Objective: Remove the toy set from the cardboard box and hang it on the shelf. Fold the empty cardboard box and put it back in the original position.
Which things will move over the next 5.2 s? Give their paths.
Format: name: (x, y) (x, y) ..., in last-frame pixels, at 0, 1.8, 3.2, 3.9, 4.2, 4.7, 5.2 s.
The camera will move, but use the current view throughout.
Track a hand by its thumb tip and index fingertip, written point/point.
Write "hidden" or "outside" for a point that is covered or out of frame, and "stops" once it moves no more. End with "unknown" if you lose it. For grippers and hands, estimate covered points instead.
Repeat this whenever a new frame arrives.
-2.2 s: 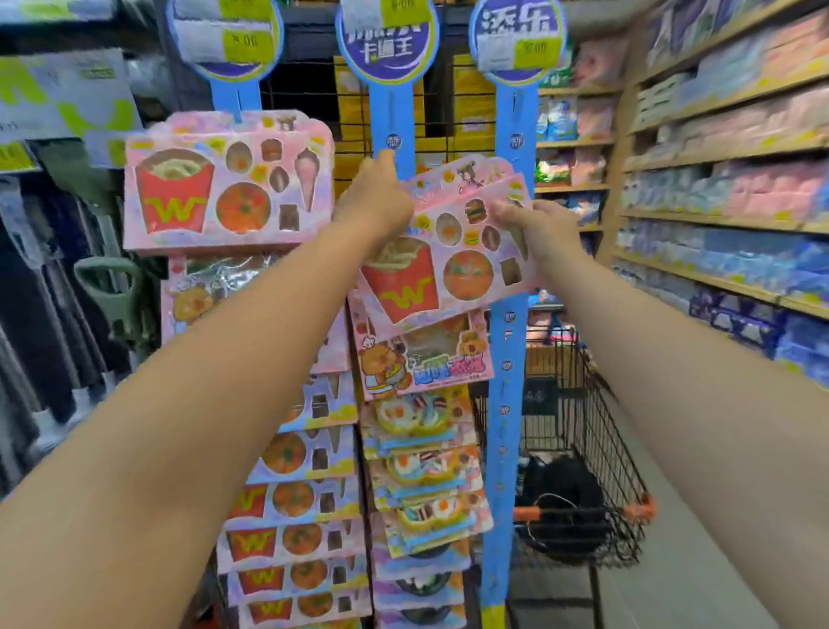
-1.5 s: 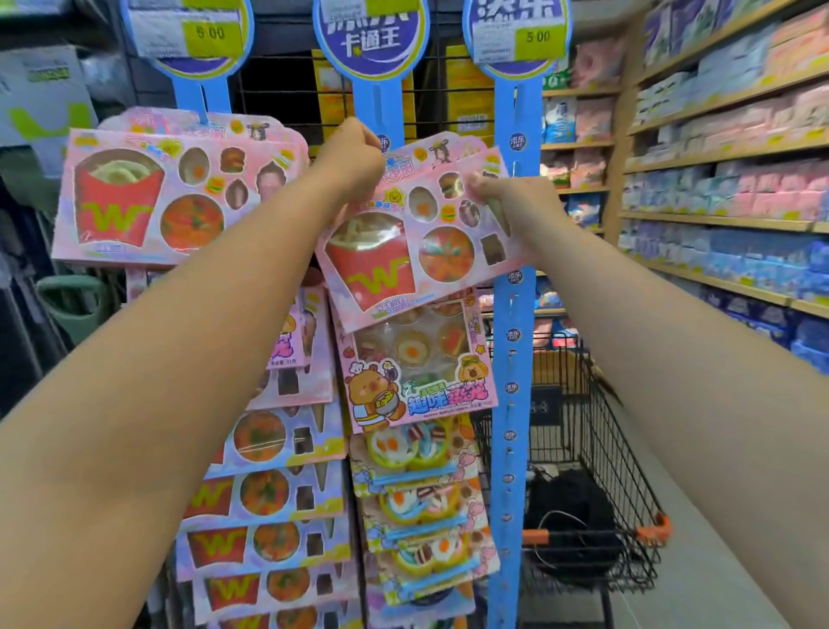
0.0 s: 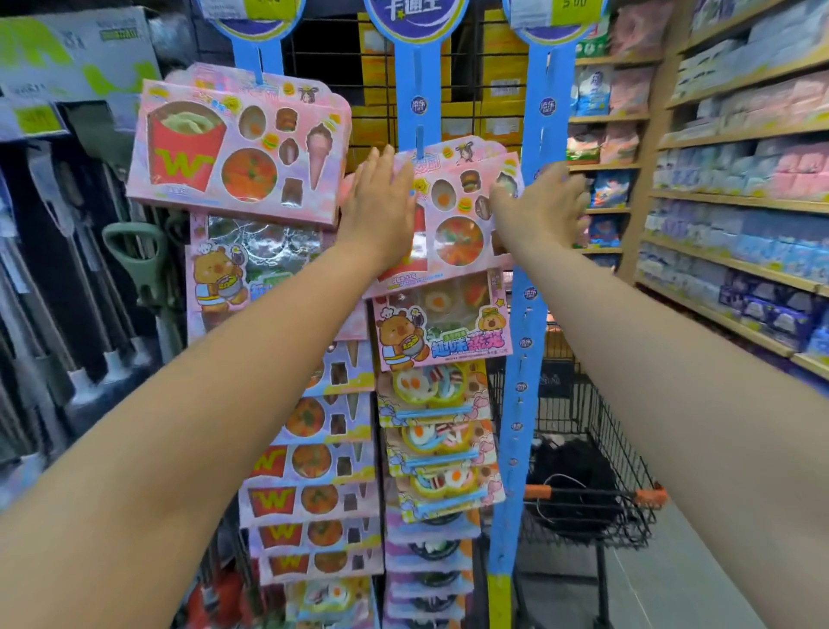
left hand: (409, 193)/(405, 157) outside outside outside outside outside outside
right hand: (508, 183)/(548, 176) outside outside outside outside outside outside

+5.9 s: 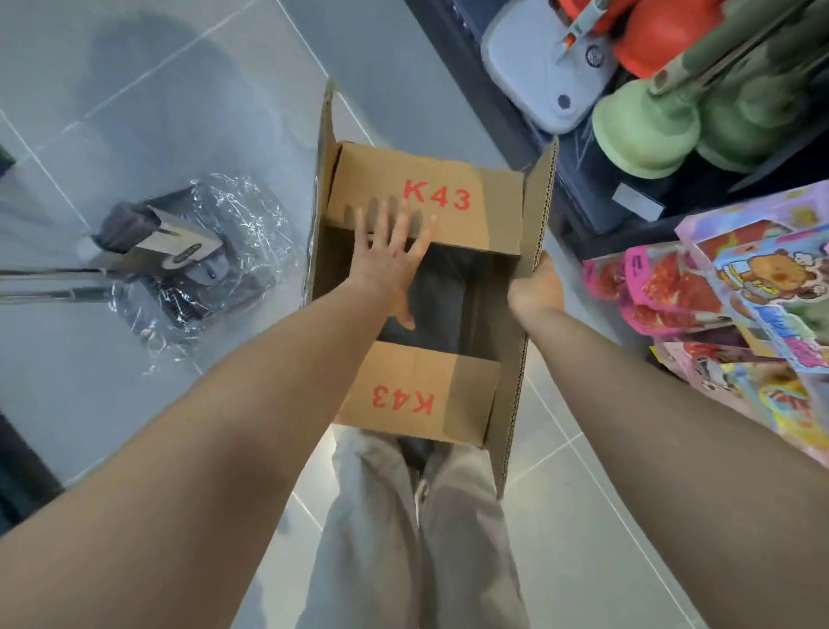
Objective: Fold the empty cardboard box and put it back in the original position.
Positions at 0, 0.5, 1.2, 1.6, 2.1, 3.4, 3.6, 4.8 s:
cardboard box with red stripe: (427, 292) (412, 292) (340, 280) (323, 271) (356, 316) (232, 512) (213, 541) outside
left hand: (417, 325)/(428, 213) (405, 244)/(413, 180) (344, 265)/(281, 224) (258, 242)/(231, 225) (280, 342)/(266, 329) unknown
right hand: (522, 281)/(537, 252) (437, 328)/(449, 270) (423, 265)/(419, 285) (397, 233)/(380, 266) (367, 259)/(398, 284) unknown

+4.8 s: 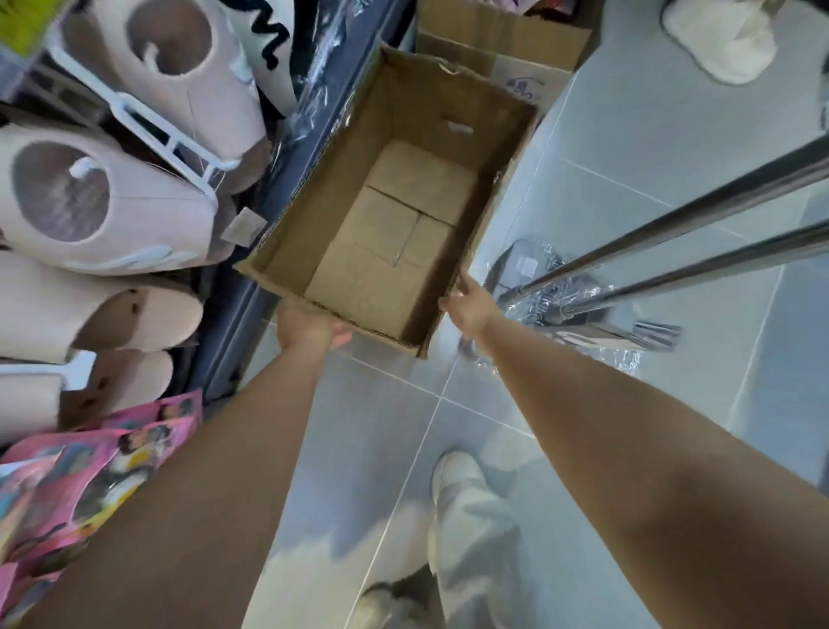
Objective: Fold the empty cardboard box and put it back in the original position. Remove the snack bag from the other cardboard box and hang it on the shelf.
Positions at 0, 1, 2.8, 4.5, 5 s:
cardboard box with red stripe: (389, 208) (429, 295) stops
cardboard box of snacks with blue label: (505, 39) (505, 39) (505, 7) (751, 361) (673, 436)

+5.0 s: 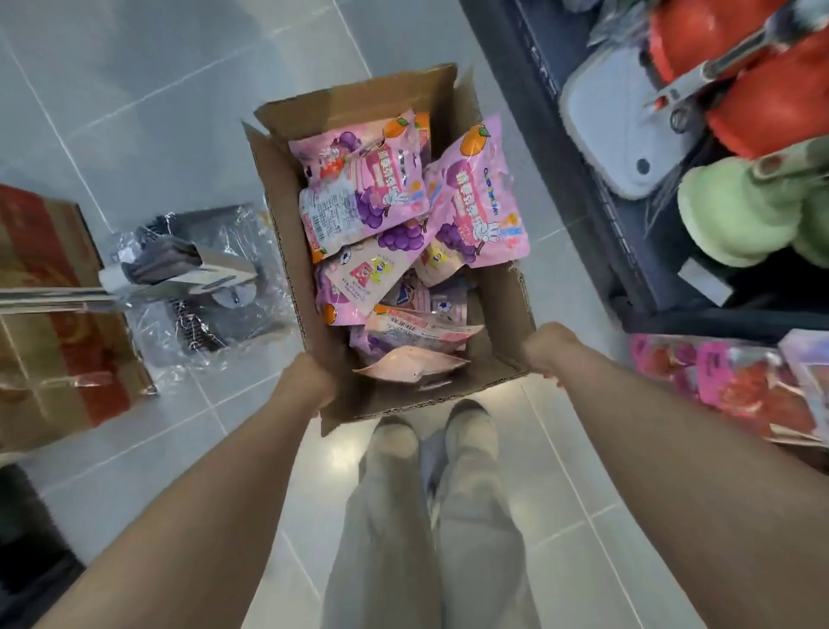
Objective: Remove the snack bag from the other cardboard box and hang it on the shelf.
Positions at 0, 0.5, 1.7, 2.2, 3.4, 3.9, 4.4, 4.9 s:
cardboard box of snacks with blue label: (395, 246) (542, 348) stops
bunch of pink snack bags: (453, 201) (473, 240) hidden hidden outside outside outside outside
left hand: (330, 381)/(326, 381) (428, 272)/(455, 220) unknown
right hand: (528, 353)/(531, 360) (521, 232)/(503, 178) unknown

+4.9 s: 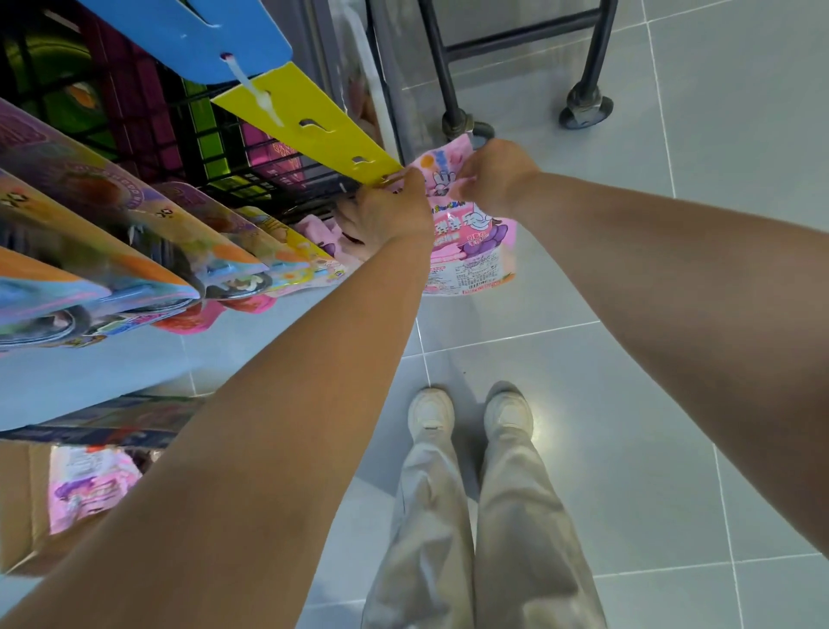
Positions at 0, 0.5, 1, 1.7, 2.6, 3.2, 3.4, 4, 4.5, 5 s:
bunch of pink snack bags: (460, 223) (433, 249) (438, 250) (402, 252) (409, 230) (423, 224) (428, 240) (417, 229) (405, 218) (396, 248)
left hand: (400, 173)/(377, 191) (334, 222)/(343, 207) (368, 201)/(366, 219) (318, 223)/(328, 204) (365, 218)/(345, 180) (370, 223)/(344, 176) (384, 221)/(347, 175) (369, 235)/(356, 178) (370, 235)/(346, 175) (367, 286)/(355, 220)
right hand: (455, 186)/(460, 184) (443, 228)/(455, 235) (457, 213)/(460, 216) (407, 198)/(413, 197) (379, 156)/(379, 155) (390, 161)/(414, 156) (408, 199)/(414, 192) (380, 146)/(398, 143) (370, 129)/(399, 119) (439, 211)/(450, 151)

